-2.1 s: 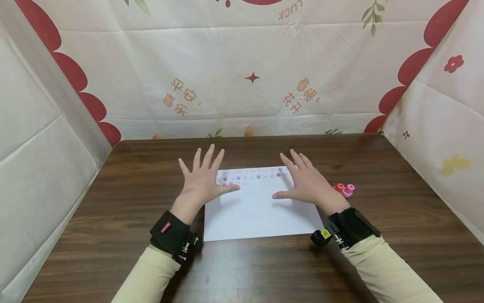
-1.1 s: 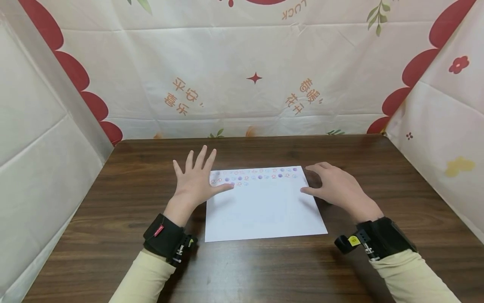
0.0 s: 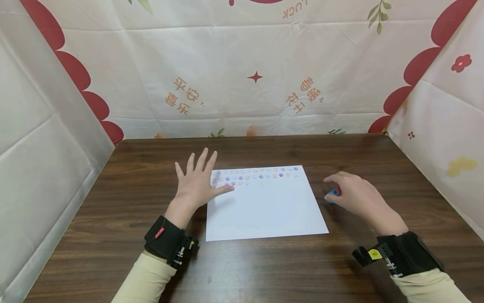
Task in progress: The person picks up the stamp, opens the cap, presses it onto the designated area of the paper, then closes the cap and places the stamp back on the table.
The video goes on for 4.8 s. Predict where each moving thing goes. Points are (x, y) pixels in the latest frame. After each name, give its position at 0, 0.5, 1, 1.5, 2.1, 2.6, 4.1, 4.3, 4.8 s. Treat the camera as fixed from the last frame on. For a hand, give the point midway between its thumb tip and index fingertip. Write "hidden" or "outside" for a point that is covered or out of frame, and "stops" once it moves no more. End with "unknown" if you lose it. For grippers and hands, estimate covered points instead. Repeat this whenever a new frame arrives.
blue stamp: (334, 194) (333, 195) (333, 194) (330, 189) (320, 183) (312, 179) (293, 178) (292, 177) (287, 175)
blue stamp cap: (330, 199) (329, 199) (330, 198) (325, 193) (316, 187) (307, 183) (289, 180) (287, 180) (282, 178)
right hand: (332, 190) (334, 195) (338, 196) (336, 191) (326, 185) (318, 182) (300, 178) (299, 178) (294, 176)

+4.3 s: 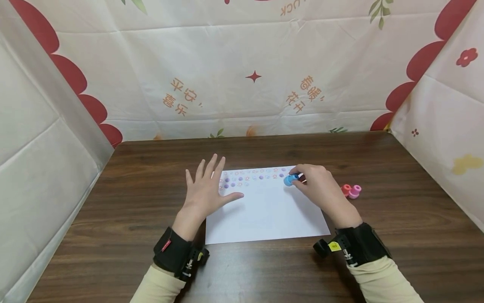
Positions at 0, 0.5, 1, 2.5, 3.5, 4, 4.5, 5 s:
blue stamp: (292, 178) (288, 176) (285, 176) (274, 177) (263, 184) (260, 185) stops
blue stamp cap: (287, 181) (283, 179) (280, 178) (267, 178) (256, 185) (252, 186) stops
right hand: (299, 179) (295, 177) (293, 176) (282, 178) (271, 185) (268, 186) stops

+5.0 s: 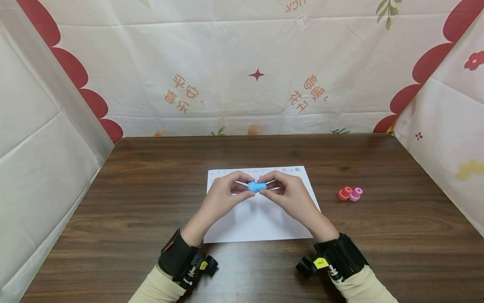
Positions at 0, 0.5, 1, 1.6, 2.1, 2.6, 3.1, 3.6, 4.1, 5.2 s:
blue stamp: (259, 187) (259, 187) (259, 187) (279, 172) (284, 168) (284, 164) (279, 163) (265, 168) (257, 174) (253, 181)
blue stamp cap: (251, 187) (251, 187) (251, 187) (226, 171) (229, 171) (225, 174) (222, 177) (220, 178) (219, 177) hidden
right hand: (267, 187) (267, 188) (268, 188) (287, 174) (293, 168) (293, 164) (287, 162) (274, 165) (263, 171) (259, 177)

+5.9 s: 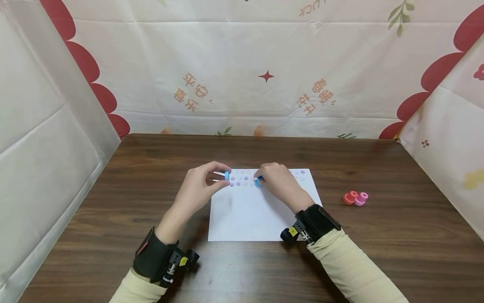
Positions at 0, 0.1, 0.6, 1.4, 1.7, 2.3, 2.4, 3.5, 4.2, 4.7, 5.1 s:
blue stamp: (259, 181) (259, 181) (258, 181) (259, 181) (259, 182) (258, 182) (259, 182) (261, 180) (272, 177) (271, 183) (268, 185)
blue stamp cap: (227, 176) (228, 176) (230, 176) (234, 175) (235, 177) (235, 176) (235, 177) (234, 179) (237, 179) (243, 183) (251, 187)
right hand: (265, 178) (265, 178) (265, 178) (266, 179) (266, 179) (265, 179) (266, 179) (269, 178) (279, 177) (279, 184) (277, 186)

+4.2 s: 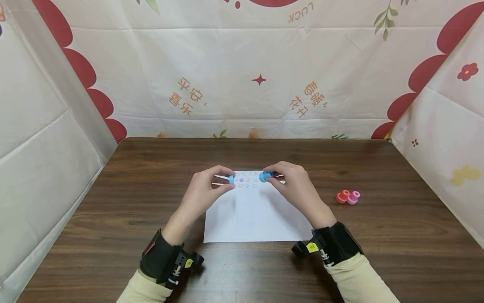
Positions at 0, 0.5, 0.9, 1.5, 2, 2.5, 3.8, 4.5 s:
blue stamp: (265, 177) (265, 183) (262, 185) (261, 185) (259, 185) (260, 185) (254, 183) (234, 174)
blue stamp cap: (231, 179) (238, 183) (245, 187) (252, 186) (252, 186) (252, 186) (246, 184) (227, 177)
left hand: (241, 181) (248, 185) (255, 188) (261, 188) (262, 187) (262, 187) (259, 185) (239, 177)

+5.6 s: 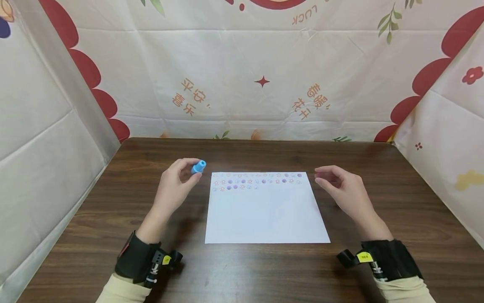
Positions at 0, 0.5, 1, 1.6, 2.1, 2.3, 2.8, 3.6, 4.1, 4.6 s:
blue stamp: (200, 166) (185, 171) (179, 177) (174, 184) (172, 189) (171, 192) (171, 197) stops
blue stamp cap: (195, 170) (183, 174) (179, 181) (174, 187) (172, 193) (173, 196) (174, 200) (174, 203) stops
left hand: (208, 169) (195, 173) (188, 180) (181, 185) (181, 190) (181, 193) (181, 198) (181, 201) (181, 201) (184, 195)
right hand: (323, 176) (336, 180) (347, 182) (354, 183) (355, 187) (354, 190) (353, 193) (348, 201) (348, 201) (346, 196)

